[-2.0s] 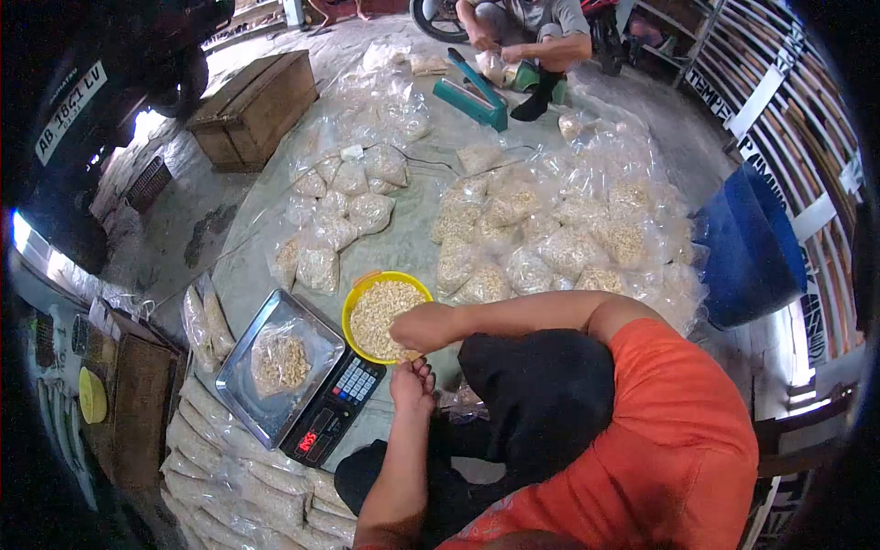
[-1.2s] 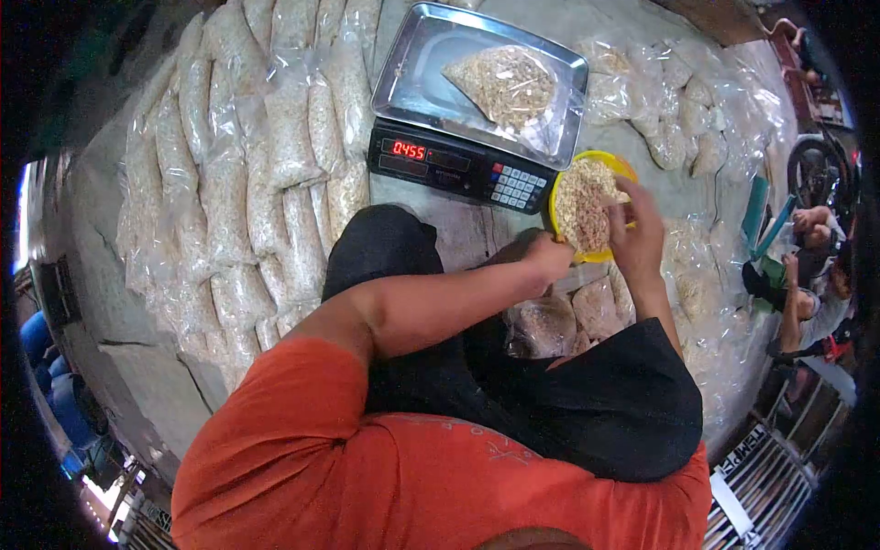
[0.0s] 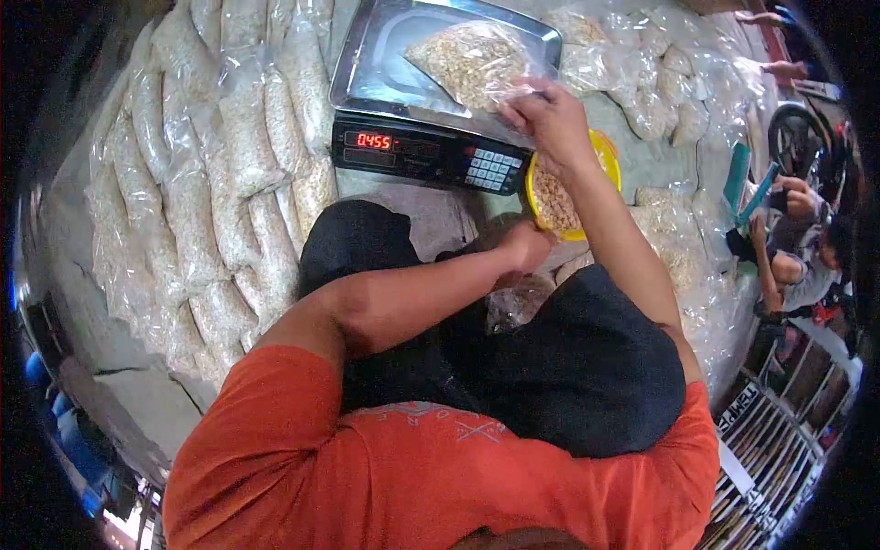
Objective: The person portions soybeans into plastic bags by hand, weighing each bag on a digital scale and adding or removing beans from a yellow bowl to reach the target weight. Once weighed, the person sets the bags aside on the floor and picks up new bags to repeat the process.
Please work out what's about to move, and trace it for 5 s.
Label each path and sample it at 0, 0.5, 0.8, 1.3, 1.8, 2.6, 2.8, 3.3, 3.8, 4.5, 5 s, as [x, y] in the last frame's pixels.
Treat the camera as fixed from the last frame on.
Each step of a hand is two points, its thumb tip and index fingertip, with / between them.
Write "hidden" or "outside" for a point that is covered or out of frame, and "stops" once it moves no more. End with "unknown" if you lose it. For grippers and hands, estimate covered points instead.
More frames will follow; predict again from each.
yellow bowl of soybeans: [572, 186] [572, 186] [572, 186] [572, 186] [572, 186] [572, 186] [572, 186] [572, 186] [572, 186] [568, 181] [590, 156]
clear plastic bag of soybeans: [470, 63] [475, 66] [475, 66] [475, 66] [475, 66] [489, 66] [576, 168] [671, 328] [633, 327] [620, 317] [620, 317]
left hand: [550, 237]/[544, 238] [564, 241]/[559, 248] [563, 239]/[559, 247] [557, 235]/[557, 243] [562, 237]/[559, 245] [486, 74]/[491, 68] [598, 202]/[595, 194] [666, 389]/[667, 382] outside [657, 338]/[644, 337] [322, 117]/[318, 114]
right hand: [509, 99]/[509, 85] [611, 201]/[614, 194] [604, 200]/[607, 193] [614, 188]/[618, 183] [595, 181]/[601, 171] [573, 76]/[565, 77] [681, 189]/[673, 187] [717, 373]/[709, 369] [682, 372]/[690, 362] [528, 209]/[516, 203] [579, 186]/[571, 177]

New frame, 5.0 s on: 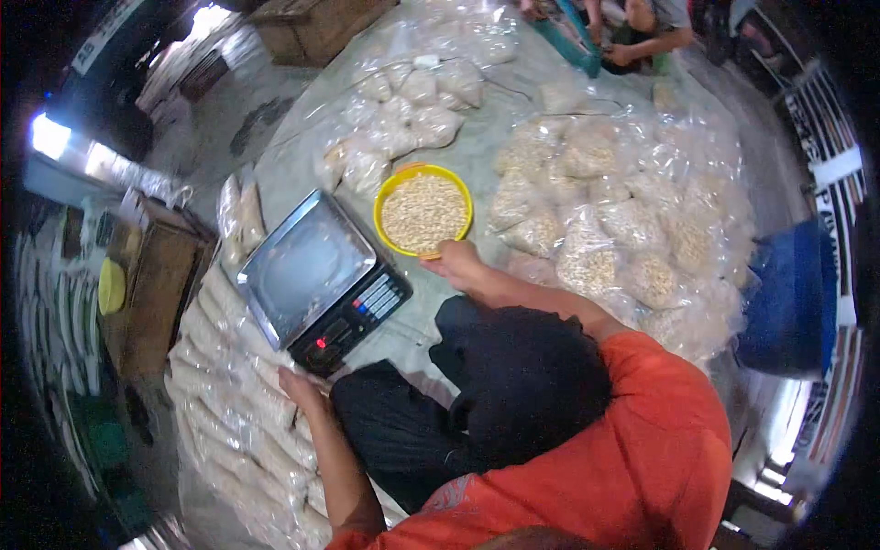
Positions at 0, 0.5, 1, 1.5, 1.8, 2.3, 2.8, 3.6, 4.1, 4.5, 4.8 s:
yellow bowl of soybeans: [424, 210] [422, 184] stops
digital scale with steel tray: [323, 282] [321, 280] [315, 259] [315, 246] [318, 250] [322, 254] [310, 249] stops
clear plastic bag of soybeans: [331, 165] [331, 165] [331, 165] [331, 165] [331, 165] [331, 165] [343, 145] [387, 163] [360, 259] [355, 233] [292, 233]
left hand: [279, 362]/[283, 359] [262, 359]/[297, 331] [256, 343]/[293, 310] [308, 338]/[301, 331] [327, 338]/[307, 327] [334, 339]/[309, 342] [330, 334]/[305, 330] [305, 342]/[303, 335] [345, 228]/[307, 190] [307, 230]/[299, 221] [255, 233]/[255, 230]
right hand: [437, 235]/[433, 234] [390, 252]/[394, 270] [385, 217]/[379, 243] [391, 223]/[392, 243] [372, 226]/[388, 253] [280, 144]/[299, 154] [345, 132]/[347, 119] [377, 112]/[367, 107] [314, 230]/[312, 224] [295, 211]/[316, 197] [251, 192]/[266, 183]

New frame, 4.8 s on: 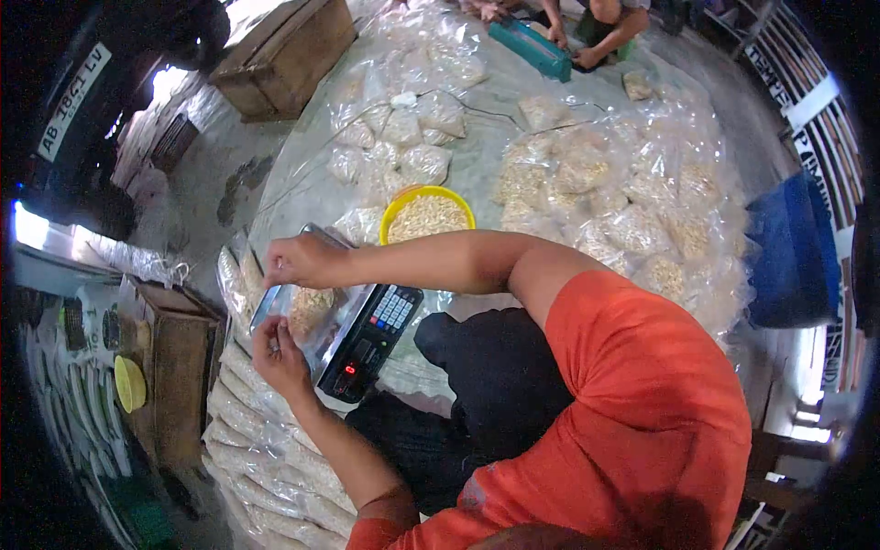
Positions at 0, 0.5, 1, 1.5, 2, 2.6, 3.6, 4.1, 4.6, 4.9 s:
clear plastic bag of soybeans: [308, 305] [321, 305] [327, 308] [323, 309] stops
left hand: [277, 321]/[275, 316] [335, 317]/[312, 318] [324, 338]/[307, 324] [331, 325]/[316, 321] [440, 345]/[425, 327] [438, 347]/[423, 341] [444, 339]/[432, 336] [443, 341]/[430, 340] [451, 339]/[438, 337] [451, 338]/[436, 336]
right hand: [265, 284]/[276, 268] [354, 304]/[337, 278] [351, 285]/[350, 270] [441, 285]/[439, 275] [442, 287]/[438, 279] [405, 295]/[402, 278] [336, 320]/[332, 315] [326, 303]/[329, 300] [406, 237]/[408, 228] [414, 228]/[410, 219]

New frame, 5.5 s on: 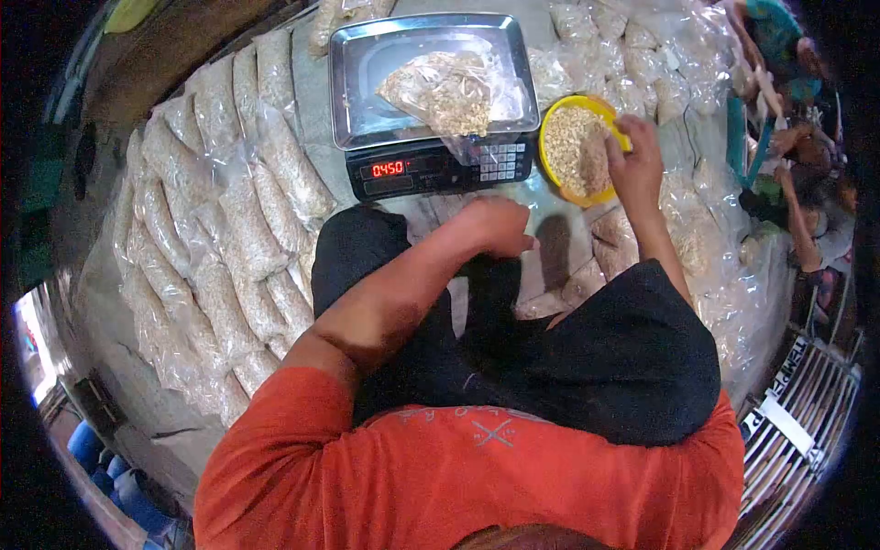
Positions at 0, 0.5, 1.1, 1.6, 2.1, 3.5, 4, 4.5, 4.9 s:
clear plastic bag of soybeans: [440, 94] [440, 94] [455, 99] [613, 247] [623, 250] hidden hidden hidden hidden
clear plastic bag of soybeans: [549, 73] [549, 73] [549, 73] [549, 73] [549, 73] [630, 149] [557, 200] [429, 53] [442, 62]
left hand: [530, 244]/[509, 228] [535, 238]/[515, 224] [478, 106]/[437, 56] [594, 235]/[596, 225] [583, 294]/[590, 285] [568, 131]/[549, 87] [537, 184]/[534, 161] [431, 95]/[422, 82] [488, 126]/[487, 116]
right hand: [612, 135]/[615, 122] [583, 126]/[597, 105] [499, 95]/[510, 76] [660, 219]/[655, 218] [652, 187]/[657, 173] [701, 120]/[684, 108] [614, 179]/[607, 166] [529, 60]/[518, 48] [505, 114]/[486, 90]

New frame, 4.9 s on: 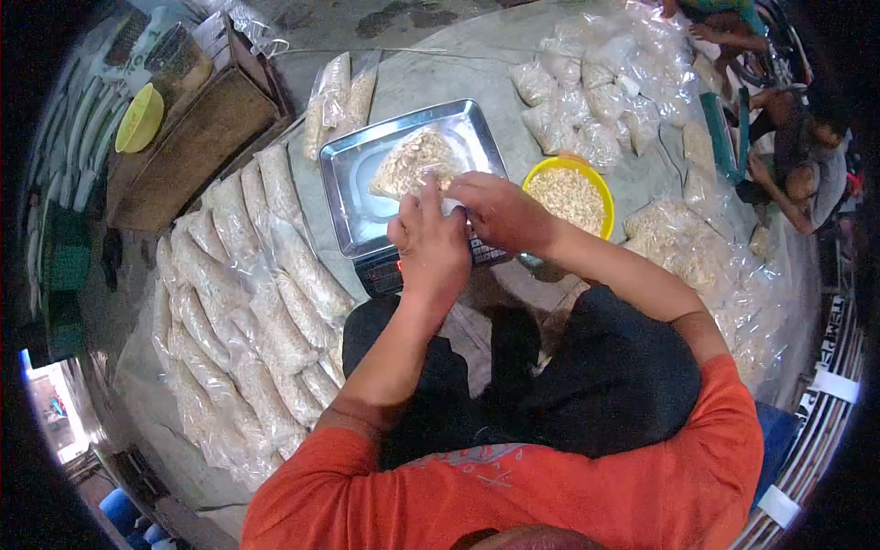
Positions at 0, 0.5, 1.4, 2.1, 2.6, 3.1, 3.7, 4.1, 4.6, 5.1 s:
clear plastic bag of soybeans: [417, 164] [422, 171] [422, 171] [422, 171] [422, 171] [422, 171] [422, 171] [426, 176] [498, 191] [661, 310]
left hand: [460, 224]/[459, 213] [506, 265]/[501, 241] [524, 326]/[511, 309] [515, 313]/[500, 296] [515, 313]/[502, 299] [515, 313]/[503, 296] [525, 322]/[514, 303] [467, 226]/[482, 192] [474, 230]/[482, 219] [656, 356]/[660, 351]
right hand: [472, 209]/[450, 193] [534, 180]/[540, 160] [534, 258]/[543, 251] [560, 205]/[557, 201] [516, 191]/[505, 180] [567, 180]/[563, 168] [570, 205]/[564, 192] [524, 197]/[524, 171] [571, 165]/[571, 151] [713, 313]/[712, 309]

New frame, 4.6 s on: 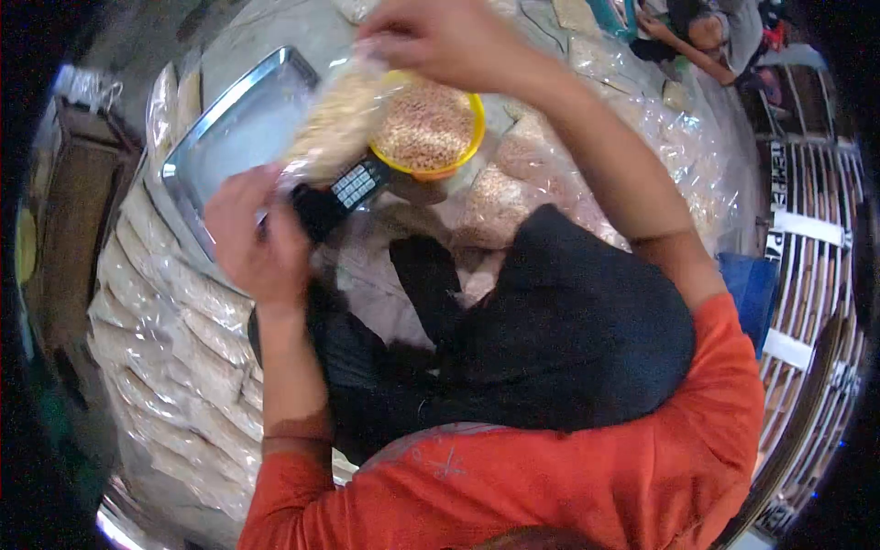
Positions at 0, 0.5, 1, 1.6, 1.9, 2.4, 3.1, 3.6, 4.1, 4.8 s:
clear plastic bag of soybeans: [334, 124] [579, 186] hidden hidden hidden hidden hidden hidden hidden hidden
clear plastic bag of soybeans: [390, 38] [390, 38] [393, 32] [390, 24] [379, 61] [412, 196] [311, 135] [259, 130] [259, 133] [257, 137]
left hand: [277, 180]/[274, 164] [587, 240]/[590, 232] [490, 273]/[486, 261] [424, 171]/[420, 168] [330, 148]/[299, 119] [359, 183]/[347, 151] [221, 178]/[220, 157] [242, 199]/[235, 174] [321, 202]/[297, 173] [409, 255]/[393, 238]
right hand: [364, 52]/[367, 39] [641, 173]/[639, 169] [407, 39]/[436, 34] outside outside [395, 185]/[439, 157] [261, 40]/[303, 44] [281, 83]/[292, 80] [297, 130]/[280, 94] [412, 116]/[419, 93]

